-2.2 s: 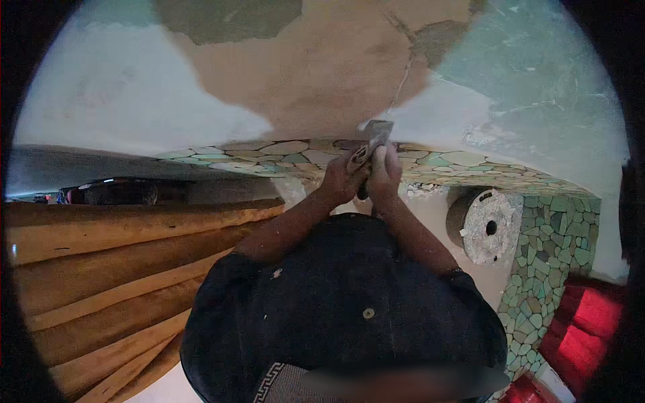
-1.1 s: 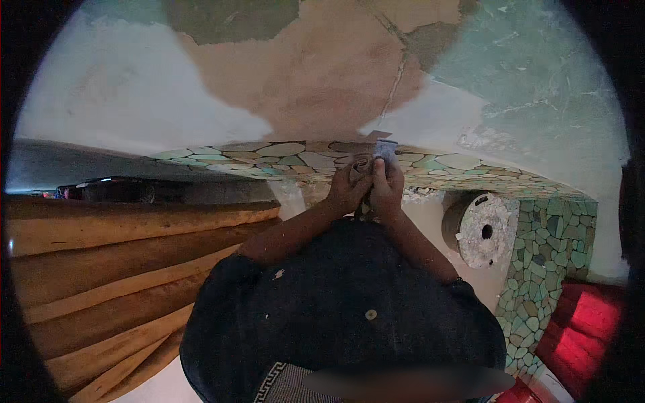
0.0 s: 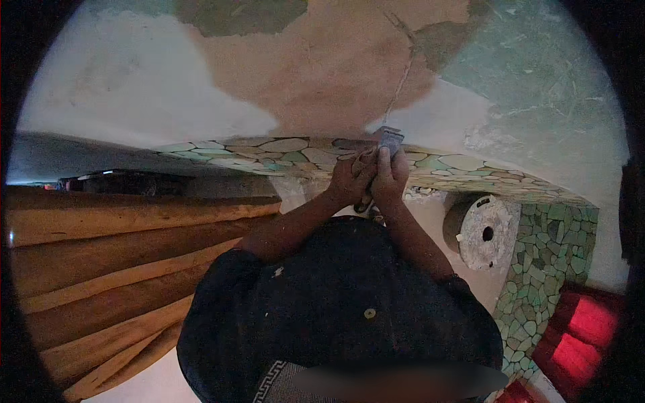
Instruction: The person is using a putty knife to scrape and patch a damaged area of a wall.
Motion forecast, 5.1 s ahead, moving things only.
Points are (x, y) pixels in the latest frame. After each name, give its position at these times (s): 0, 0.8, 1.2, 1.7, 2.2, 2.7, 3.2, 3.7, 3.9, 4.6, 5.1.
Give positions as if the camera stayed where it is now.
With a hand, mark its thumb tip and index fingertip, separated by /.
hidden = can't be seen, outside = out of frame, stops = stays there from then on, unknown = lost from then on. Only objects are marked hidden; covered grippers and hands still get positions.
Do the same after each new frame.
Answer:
metal putty knife with black and yellow handle: (385, 153) (389, 150) (392, 145) (390, 149) (394, 143) (393, 146) (397, 131) (397, 137) (396, 138) (401, 127) (403, 132)
rolled piece of brown sandpaper: (362, 162) (366, 158) (368, 152) (367, 157) (371, 148) (371, 152) (370, 136) (372, 146) (371, 145) (374, 132) (377, 138)
left hand: (376, 165)/(377, 154) (378, 167)/(380, 160) (379, 161)/(381, 154) (379, 161)/(380, 155) (379, 155)/(381, 153) (381, 158)/(383, 146) (383, 146)/(388, 128) (384, 151)/(383, 127) (385, 152)/(387, 132) (387, 145)/(387, 126) (390, 148)/(390, 131)
right hand: (386, 148)/(381, 144) (390, 144)/(384, 140) (395, 140)/(387, 136) (393, 141)/(387, 139) (394, 134)/(388, 129) (396, 133)/(390, 126) (398, 123)/(392, 117) (401, 124)/(393, 117) (396, 128)/(390, 122) (404, 119)/(395, 115) (405, 122)/(398, 115)

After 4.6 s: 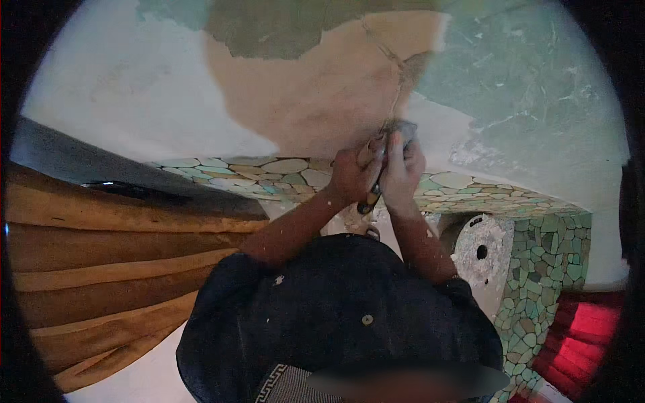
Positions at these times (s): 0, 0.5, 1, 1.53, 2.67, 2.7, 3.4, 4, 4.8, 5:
metal putty knife with black and yellow handle: (393, 147) (395, 151) (390, 158) (396, 147) (397, 153) (397, 154) (380, 152) (384, 147) (387, 150) (383, 147)
rolled piece of brown sandpaper: (369, 153) (371, 158) (367, 162) (372, 153) (371, 154) (370, 157) (358, 168) stops
left hand: (380, 164)/(380, 147) (383, 166)/(383, 151) (380, 165)/(379, 151) (385, 160)/(386, 143) (384, 168)/(375, 138) (385, 172)/(374, 141) (376, 182)/(367, 155) (377, 177)/(368, 152) (381, 180)/(379, 158) (379, 176)/(373, 153)
right hand: (396, 139)/(388, 136) (396, 141)/(390, 136) (393, 142)/(387, 139) (398, 136)/(392, 129) (405, 155)/(394, 143) (404, 154)/(393, 141) (386, 149)/(376, 140) (390, 143)/(381, 131) (394, 147)/(381, 138) (387, 144)/(380, 132)

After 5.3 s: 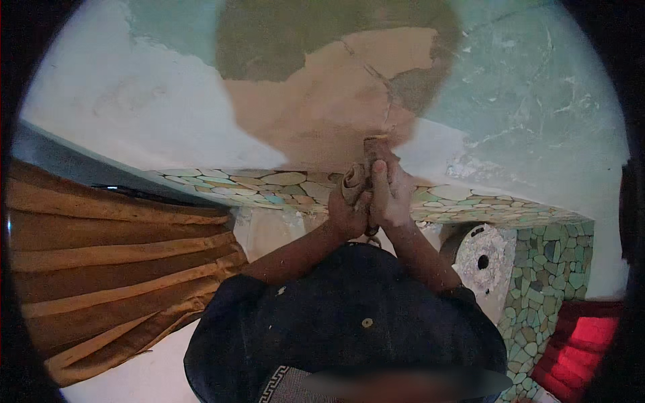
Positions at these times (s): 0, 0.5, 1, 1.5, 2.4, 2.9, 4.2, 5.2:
metal putty knife with black and yellow handle: (375, 163) (383, 148) (382, 156) (387, 148) (383, 151) (378, 158) (390, 160) (397, 136)
rolled piece of brown sandpaper: (353, 182) (356, 163) (358, 172) (360, 168) (359, 172) (357, 179) (365, 170) (369, 148)
left hand: (372, 189)/(367, 166) (375, 181)/(366, 157) (384, 183)/(371, 155) (379, 180)/(370, 153) (378, 186)/(365, 154) (376, 184)/(368, 159) (378, 181)/(366, 154) (387, 171)/(377, 137)
right hand: (380, 159)/(376, 145) (384, 148)/(377, 145) (386, 147)/(382, 132) (390, 143)/(382, 130) (388, 147)/(375, 142) (385, 148)/(376, 138) (391, 157)/(386, 143) (402, 141)/(391, 127)

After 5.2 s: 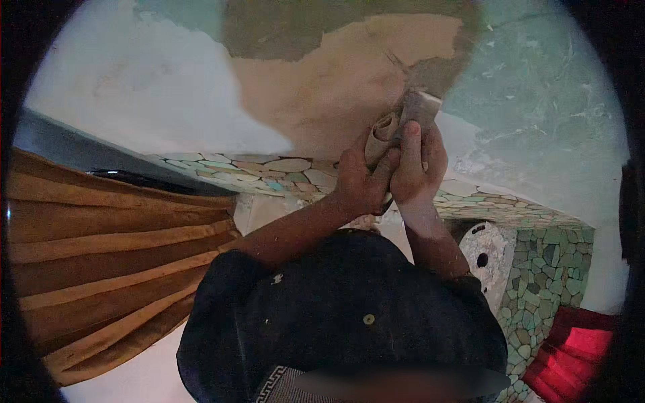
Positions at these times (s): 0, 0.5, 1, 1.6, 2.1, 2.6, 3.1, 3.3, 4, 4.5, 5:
metal putty knife with black and yellow handle: (411, 128) (409, 152) (406, 155) (422, 120) (418, 127) (411, 87) (409, 105) (414, 96) (414, 126) (427, 106) (437, 102)
rolled piece of brown sandpaper: (381, 138) (383, 160) (377, 165) (388, 125) (385, 137) (370, 96) (375, 113) (376, 103) (381, 132) (392, 108) (401, 106)
left hand: (399, 163)/(390, 127) (395, 168)/(384, 139) (393, 177)/(381, 149) (409, 141)/(397, 109) (406, 146)/(392, 112) (396, 114)/(379, 86) (396, 126)/(379, 96) (395, 119)/(379, 90) (401, 139)/(382, 104) (410, 136)/(400, 101) (423, 139)/(408, 90)
right hand: (417, 133)/(405, 118) (414, 142)/(405, 129) (414, 154)/(401, 145) (428, 117)/(420, 118) (424, 115)/(412, 109) (414, 85)/(407, 93) (416, 95)/(404, 94) (422, 99)/(411, 84) (424, 113)/(410, 106) (434, 106)/(417, 102) (447, 99)/(424, 87)

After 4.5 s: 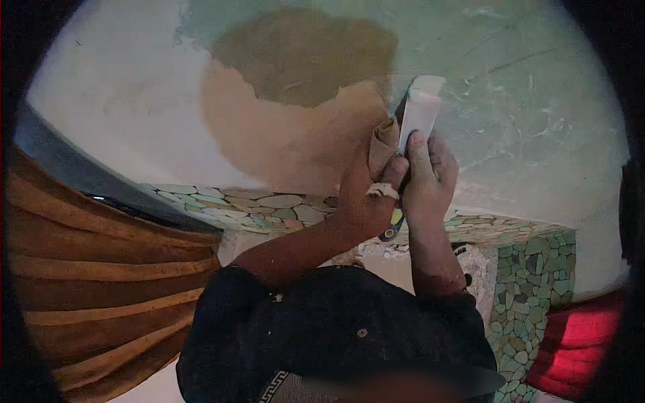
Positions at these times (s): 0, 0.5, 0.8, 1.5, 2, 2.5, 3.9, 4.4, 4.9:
metal putty knife with black and yellow handle: (412, 143) (421, 140) (417, 148) (429, 161) (418, 152) (407, 158) (386, 181) (362, 207) (360, 205)
rolled piece of brown sandpaper: (383, 146) (391, 145) (388, 154) (400, 165) (385, 163) (375, 169) (363, 196) (339, 217) (340, 218)
left hand: (399, 169)/(389, 140) (410, 171)/(396, 130) (404, 186)/(390, 145) (413, 185)/(394, 144) (401, 196)/(389, 151) (391, 190)/(369, 149) (376, 225)/(366, 183) (354, 230)/(344, 203) (351, 238)/(346, 208)
right hand: (418, 143)/(403, 140) (429, 136)/(409, 127) (427, 143)/(410, 148) (435, 149)/(424, 149) (425, 146)/(418, 150) (411, 149)/(401, 145) (392, 183)/(384, 174) (361, 210)/(353, 201) (365, 204)/(351, 207)

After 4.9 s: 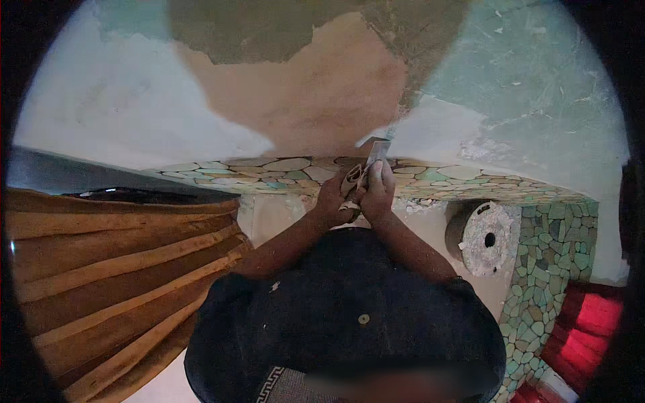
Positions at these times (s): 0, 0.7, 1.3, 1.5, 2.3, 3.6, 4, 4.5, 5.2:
metal putty knife with black and yellow handle: (373, 164) (369, 162) (371, 160) (373, 160) (376, 170) (366, 160) (370, 156) (404, 174) (461, 163)
rolled piece of brown sandpaper: (352, 179) (349, 174) (352, 173) (352, 174) (357, 175) (345, 168) (349, 169) (379, 177) (418, 178)
left hand: (365, 201)/(358, 168) (357, 199)/(356, 163) (359, 194)/(356, 160) (364, 189)/(359, 161) (367, 207)/(356, 167) (357, 180)/(355, 156) (358, 185)/(354, 160) (385, 191)/(383, 170) (423, 190)/(418, 174)
right hand: (378, 163)/(363, 167) (372, 163)/(364, 158) (378, 160)/(364, 156) (381, 158)/(368, 152) (385, 167)/(371, 165) (367, 164)/(362, 152) (377, 160)/(363, 152) (403, 176)/(395, 166) (466, 167)/(458, 167)

